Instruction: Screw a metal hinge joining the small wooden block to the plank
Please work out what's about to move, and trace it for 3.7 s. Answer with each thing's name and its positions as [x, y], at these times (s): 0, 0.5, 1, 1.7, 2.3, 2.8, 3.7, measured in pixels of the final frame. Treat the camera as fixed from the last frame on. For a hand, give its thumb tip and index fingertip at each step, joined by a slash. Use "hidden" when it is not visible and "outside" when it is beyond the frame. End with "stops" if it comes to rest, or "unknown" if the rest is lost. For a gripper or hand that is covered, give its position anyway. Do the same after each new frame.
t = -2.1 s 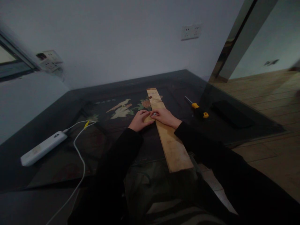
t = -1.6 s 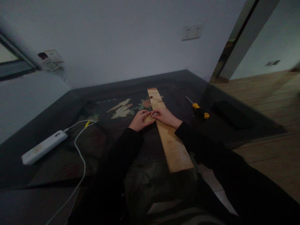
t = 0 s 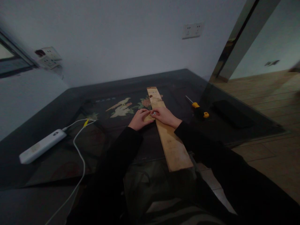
right hand: [152, 116]/[151, 115] [151, 115]/[150, 116] [151, 115]/[151, 116] [151, 115]/[149, 116] [150, 116]/[152, 114] [151, 114]/[150, 115] [156, 104]/[157, 108]

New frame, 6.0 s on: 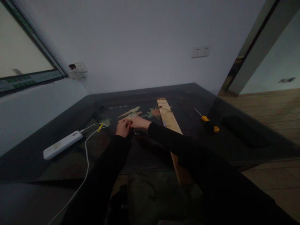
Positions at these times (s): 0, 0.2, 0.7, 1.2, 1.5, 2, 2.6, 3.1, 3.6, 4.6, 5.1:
left hand: [130, 124]/[132, 121] [135, 126]/[136, 122] [132, 120]/[134, 117] [164, 120]/[164, 119] [164, 120]/[163, 120] [166, 123]/[164, 123] stops

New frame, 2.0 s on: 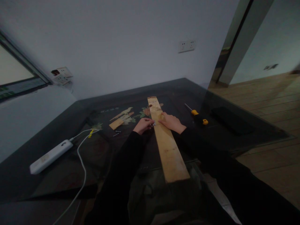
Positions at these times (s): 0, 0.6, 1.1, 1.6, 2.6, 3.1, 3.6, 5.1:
yellow and black screwdriver: [197, 116] [197, 116] [197, 116] [197, 116] [197, 116] [197, 116] [196, 114] [173, 106]
right hand: [159, 121]/[162, 116] [159, 121]/[161, 116] [159, 121]/[161, 116] [159, 121]/[161, 116] [159, 120]/[160, 117] [186, 111]/[189, 104] [194, 114]/[193, 107] [176, 97]/[179, 99]

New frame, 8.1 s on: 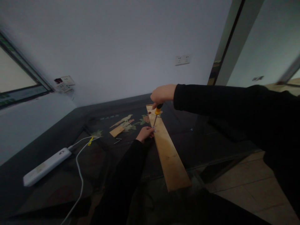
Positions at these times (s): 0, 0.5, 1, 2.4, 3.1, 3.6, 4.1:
yellow and black screwdriver: [157, 109] [156, 110] [157, 110] [163, 107] [178, 126] [179, 126] [181, 127]

